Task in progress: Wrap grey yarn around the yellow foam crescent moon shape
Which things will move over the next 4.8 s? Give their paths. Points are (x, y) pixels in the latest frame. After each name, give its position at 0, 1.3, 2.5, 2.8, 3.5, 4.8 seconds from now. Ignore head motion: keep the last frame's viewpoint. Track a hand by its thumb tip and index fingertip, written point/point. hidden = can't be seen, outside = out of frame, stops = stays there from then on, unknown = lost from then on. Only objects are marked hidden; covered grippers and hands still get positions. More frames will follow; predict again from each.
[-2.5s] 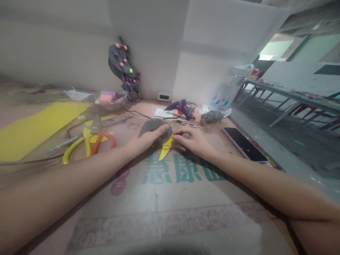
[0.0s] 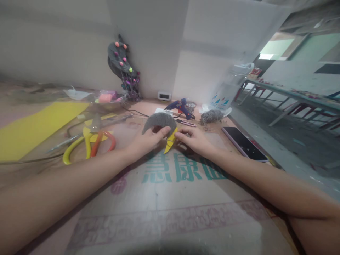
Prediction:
right hand: (174, 134)/(175, 140) (180, 127)/(177, 132) (184, 131)/(182, 128) (185, 131)/(181, 127) (196, 126)/(191, 125) (180, 108)/(180, 110)

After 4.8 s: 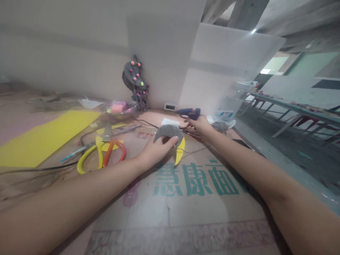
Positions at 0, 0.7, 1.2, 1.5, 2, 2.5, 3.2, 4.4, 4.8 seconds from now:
yellow foam crescent partly wrapped in grey yarn: (174, 133) (169, 127) stops
blue hot glue gun: (190, 113) (206, 140) (202, 145) (203, 145) (201, 144) (200, 147) (202, 144) stops
left hand: (177, 137)/(176, 141) (170, 131)/(170, 137) stops
right hand: (187, 119)/(186, 121) (198, 145)/(199, 147) (196, 150)/(195, 149) (196, 149)/(196, 148) (195, 148)/(196, 149) (194, 150)/(194, 149) (195, 148)/(193, 149) (196, 147)/(196, 145) (197, 147)/(197, 144)

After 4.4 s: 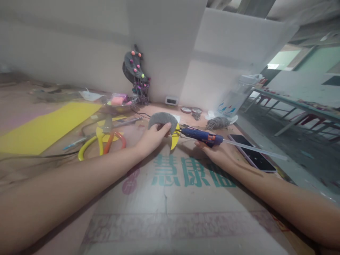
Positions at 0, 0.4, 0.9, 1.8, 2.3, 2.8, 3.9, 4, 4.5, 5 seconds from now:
blue hot glue gun: (202, 136) (203, 135) (203, 134) (204, 133) (205, 133) (207, 129) (188, 112) stops
grey yarn strand: (187, 140) (187, 140) (187, 140) (187, 140) (187, 140) (187, 140) hidden hidden hidden (181, 135)
right hand: (196, 140)/(196, 139) (196, 140)/(197, 138) (197, 139)/(199, 139) (198, 138)/(199, 137) (198, 137)/(198, 134) (200, 132)/(202, 140) unknown

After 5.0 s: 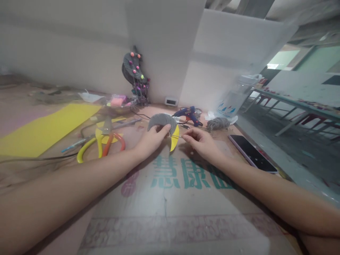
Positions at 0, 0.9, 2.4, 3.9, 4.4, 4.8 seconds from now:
yellow foam crescent partly wrapped in grey yarn: (168, 121) (168, 122) (172, 128) (174, 130) (174, 128) (173, 126)
grey yarn strand: (180, 137) (181, 138) (183, 135) (185, 131) (188, 127) (185, 129)
left hand: (170, 124)/(168, 133) (171, 126)/(168, 135) (175, 133)/(171, 140) (177, 136)/(174, 140) (177, 133)/(174, 140) unknown
right hand: (183, 136)/(183, 138) (184, 136)/(184, 140) (185, 134)/(187, 136) (187, 132)/(188, 135) (194, 126)/(194, 123) (187, 130)/(187, 138)

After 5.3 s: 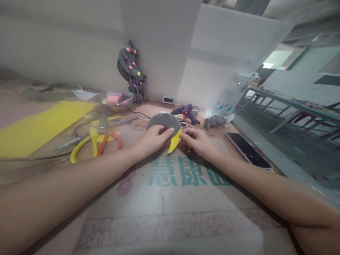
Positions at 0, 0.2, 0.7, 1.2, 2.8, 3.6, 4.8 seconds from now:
grey yarn strand: (181, 130) (181, 131) (182, 131) (182, 129) (190, 135) (181, 134) (180, 136)
right hand: (179, 134)/(182, 139) (179, 134)/(180, 139) (180, 133)/(183, 140) (182, 129)/(186, 141) (218, 172)/(206, 175) (180, 133)/(183, 142) (177, 137)/(180, 143)

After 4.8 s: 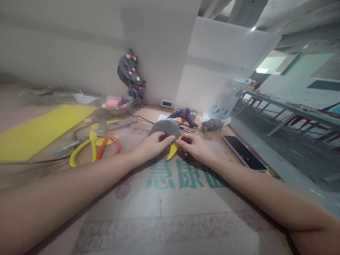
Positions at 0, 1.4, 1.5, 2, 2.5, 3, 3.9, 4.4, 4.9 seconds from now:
grey yarn strand: (177, 140) (180, 135) (180, 135) (180, 135) (180, 134) (181, 132) (185, 124) (179, 132) (180, 135)
right hand: (175, 140)/(178, 146) (178, 135)/(180, 145) (178, 135)/(180, 145) (178, 135)/(180, 145) (178, 135)/(181, 145) (180, 133)/(180, 144) (193, 123)/(192, 123) (179, 134)/(179, 140) (177, 136)/(179, 141)

